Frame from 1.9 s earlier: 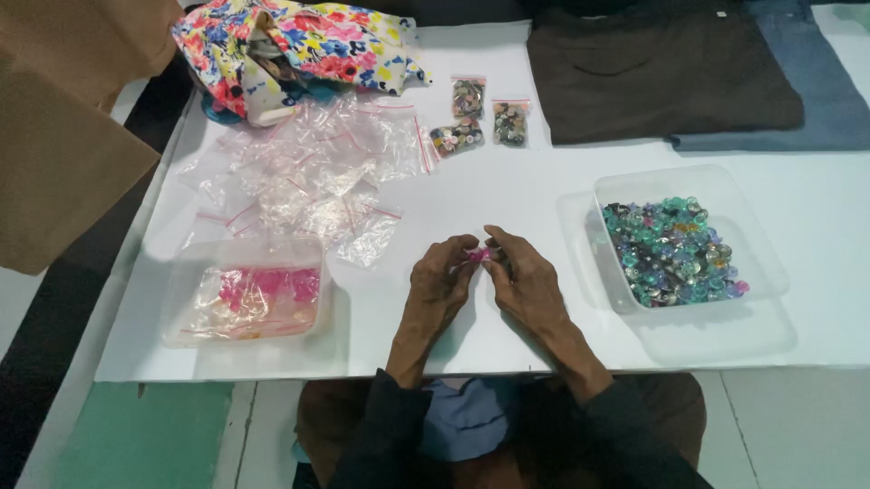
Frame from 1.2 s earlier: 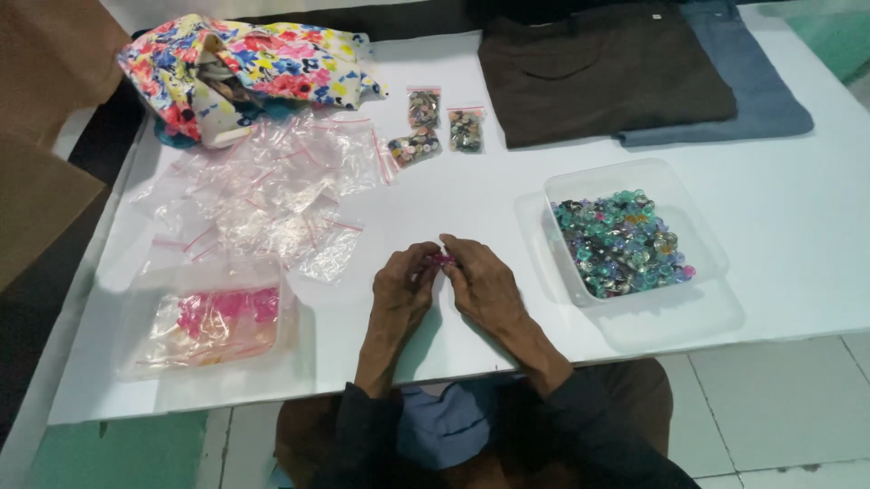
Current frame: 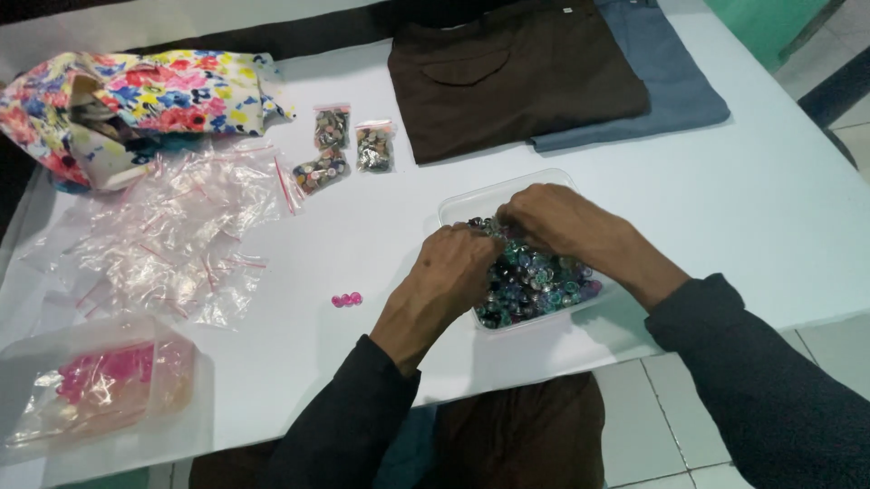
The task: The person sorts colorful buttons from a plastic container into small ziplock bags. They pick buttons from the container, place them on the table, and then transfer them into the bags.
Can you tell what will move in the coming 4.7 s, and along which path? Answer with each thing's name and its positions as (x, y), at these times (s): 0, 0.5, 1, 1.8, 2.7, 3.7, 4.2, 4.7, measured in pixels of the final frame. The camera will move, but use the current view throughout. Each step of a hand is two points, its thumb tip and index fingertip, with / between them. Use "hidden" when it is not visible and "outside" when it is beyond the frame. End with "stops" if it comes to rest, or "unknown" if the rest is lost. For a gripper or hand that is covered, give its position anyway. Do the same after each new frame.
left hand: (474, 267)/(492, 258) (476, 241)/(491, 225) (462, 217)/(484, 199) (475, 243)/(484, 211) (480, 247)/(486, 237) (485, 241)/(491, 226) (480, 240)/(480, 228) (327, 331)/(321, 323)
right hand: (527, 234)/(513, 226) (542, 256)/(524, 250) (511, 265)/(504, 256) (499, 238)/(493, 235) (497, 246)/(494, 239) (506, 211)/(500, 226) (486, 231)/(482, 214) (352, 325)/(349, 313)

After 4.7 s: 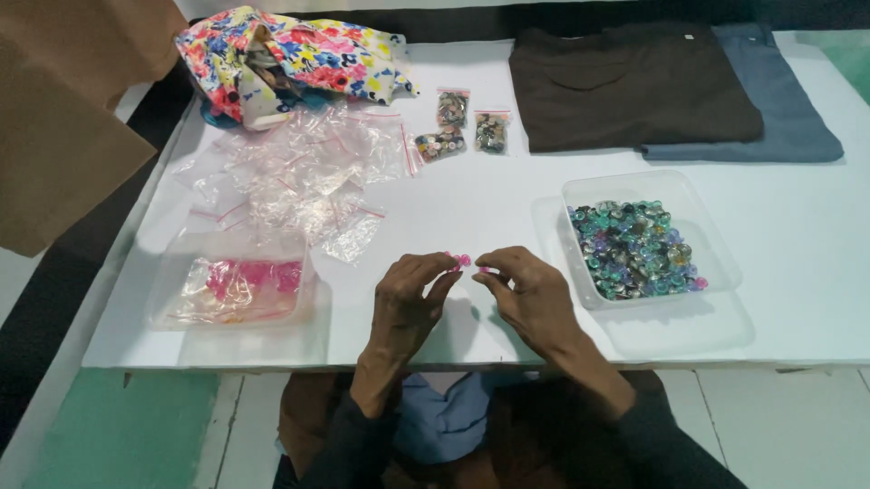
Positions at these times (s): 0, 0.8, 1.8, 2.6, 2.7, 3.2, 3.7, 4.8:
left hand: (460, 272)/(459, 263) (445, 275)/(452, 256) (533, 265)/(536, 254) (595, 236)/(601, 233) (594, 236)/(599, 232) (592, 227)/(600, 227) (597, 213)/(599, 222) (594, 201)/(606, 202)
right hand: (479, 273)/(479, 261) (458, 272)/(461, 253) (618, 234)/(600, 224) (602, 230)/(593, 221) (606, 226)/(598, 220) (636, 241)/(633, 230) (641, 238)/(645, 230) (620, 247)/(612, 238)

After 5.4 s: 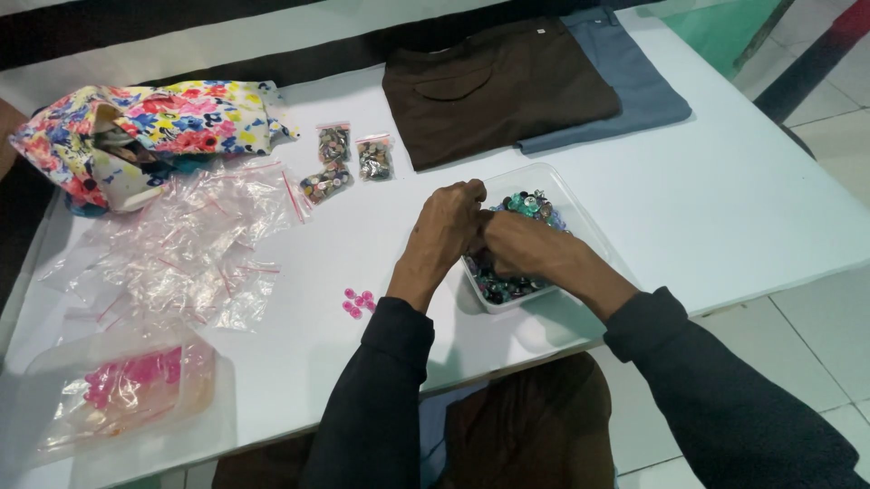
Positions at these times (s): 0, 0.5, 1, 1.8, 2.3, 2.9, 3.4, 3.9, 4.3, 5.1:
left hand: (471, 210)/(479, 202) (472, 224)/(482, 203) (475, 222)/(484, 205) (474, 215)/(487, 204) (491, 230)/(502, 211) (494, 226)/(503, 211) (488, 222)/(499, 210) (475, 216)/(486, 201) (477, 212)/(485, 203) (488, 212)/(493, 206)
right hand: (496, 261)/(504, 259) (485, 255)/(499, 256) (479, 251)/(496, 242) (506, 232)/(502, 224) (513, 224)/(501, 212) (514, 221)/(506, 217) (512, 224)/(505, 210) (495, 237)/(493, 233) (504, 228)/(492, 215) (503, 208)/(488, 191)

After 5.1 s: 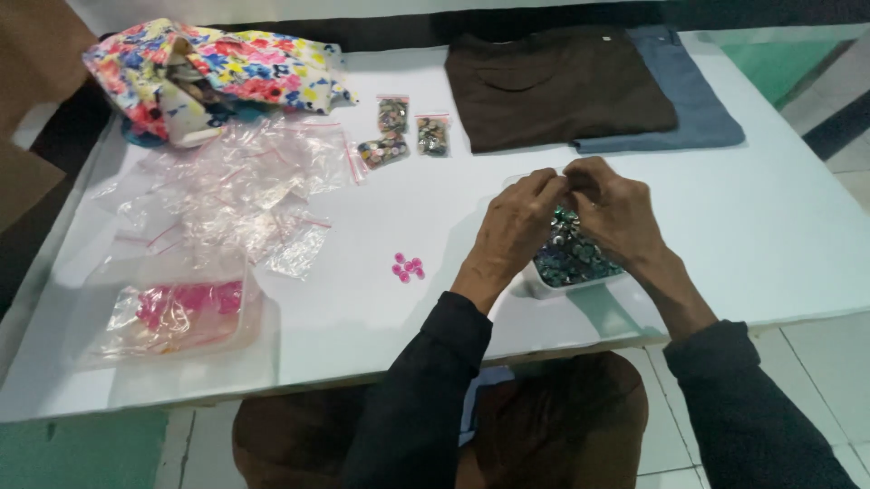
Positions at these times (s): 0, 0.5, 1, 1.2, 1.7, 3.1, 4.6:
small clear ziplock bag: hidden hidden hidden hidden hidden (391, 259) (408, 289)
bunch of pink buttons: (406, 266) (406, 266) (406, 266) (405, 270) hidden (382, 277) (382, 277)
left hand: (558, 194)/(564, 189) (382, 297)/(379, 291) (391, 298)/(380, 273) (399, 291)/(388, 270) (331, 280)/(320, 260) (379, 245)/(368, 243) (395, 287)/(399, 278)
right hand: (574, 192)/(565, 172) (422, 283)/(421, 277) (412, 289)/(417, 261) (410, 284)/(417, 258) (391, 286)/(381, 265) (404, 257)/(404, 258) (445, 297)/(416, 296)

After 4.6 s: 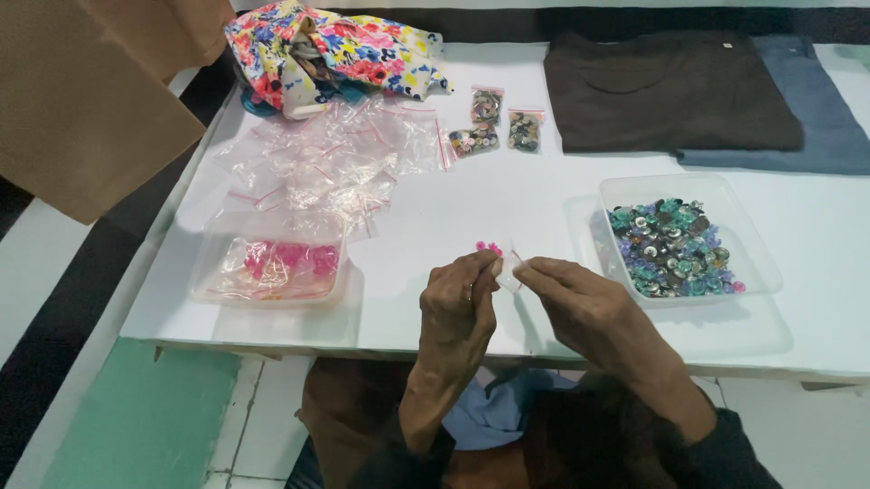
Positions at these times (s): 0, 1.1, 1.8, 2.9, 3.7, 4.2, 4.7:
small clear ziplock bag: (507, 269) (519, 281) (442, 267) (467, 270) (443, 272) (453, 269) (457, 275)
bunch of pink buttons: (488, 249) (488, 249) (486, 257) (467, 279) stops
left hand: (494, 265)/(499, 258) (503, 297)/(509, 295) (430, 267)/(429, 258) (457, 262)/(454, 257) (427, 263)/(421, 255) (442, 258)/(436, 252) (446, 261)/(442, 257)
right hand: (542, 283)/(516, 276) (549, 288)/(525, 284) (497, 268)/(484, 236) (495, 246)/(491, 233) (497, 256)/(487, 238) (506, 252)/(504, 238) (461, 249)/(451, 232)

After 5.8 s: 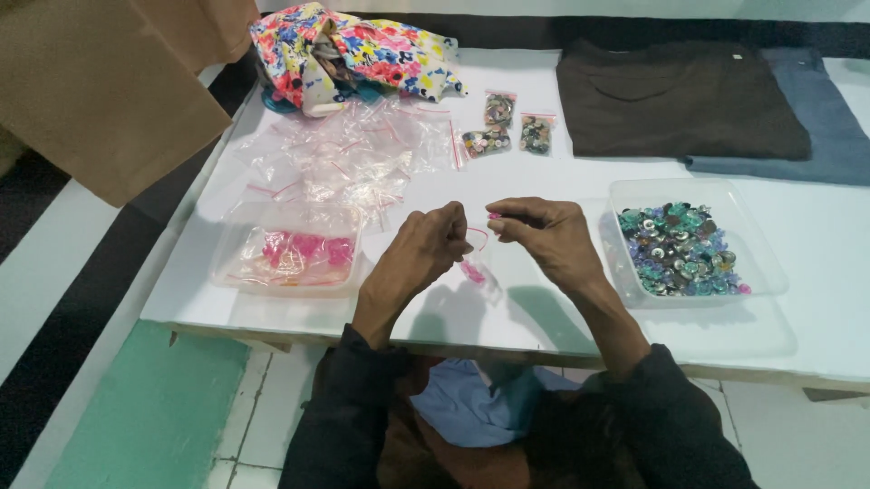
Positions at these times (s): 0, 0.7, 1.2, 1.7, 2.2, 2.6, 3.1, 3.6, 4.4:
small clear ziplock bag: (476, 261) (475, 265) (481, 254) (476, 268) (385, 236) (259, 220) (286, 243) (284, 247) (359, 238)
bunch of pink buttons: (473, 273) (472, 277) (478, 265) (467, 283) (367, 257) (242, 229) (281, 248) (284, 251) (360, 240)
left hand: (467, 243)/(460, 240) (471, 244)/(467, 242) (487, 242)/(478, 239) (484, 246)/(483, 248) (380, 228)/(376, 228) (259, 267)/(215, 256) (338, 290)/(308, 281) (337, 298)/(312, 282) (505, 265)/(505, 255)
right hand: (489, 226)/(490, 208) (485, 253)/(480, 239) (523, 246)/(498, 212) (498, 242)/(488, 236) (424, 253)/(424, 237) (299, 212)/(297, 205) (331, 230)/(316, 227) (340, 243)/(337, 249) (573, 214)/(564, 201)

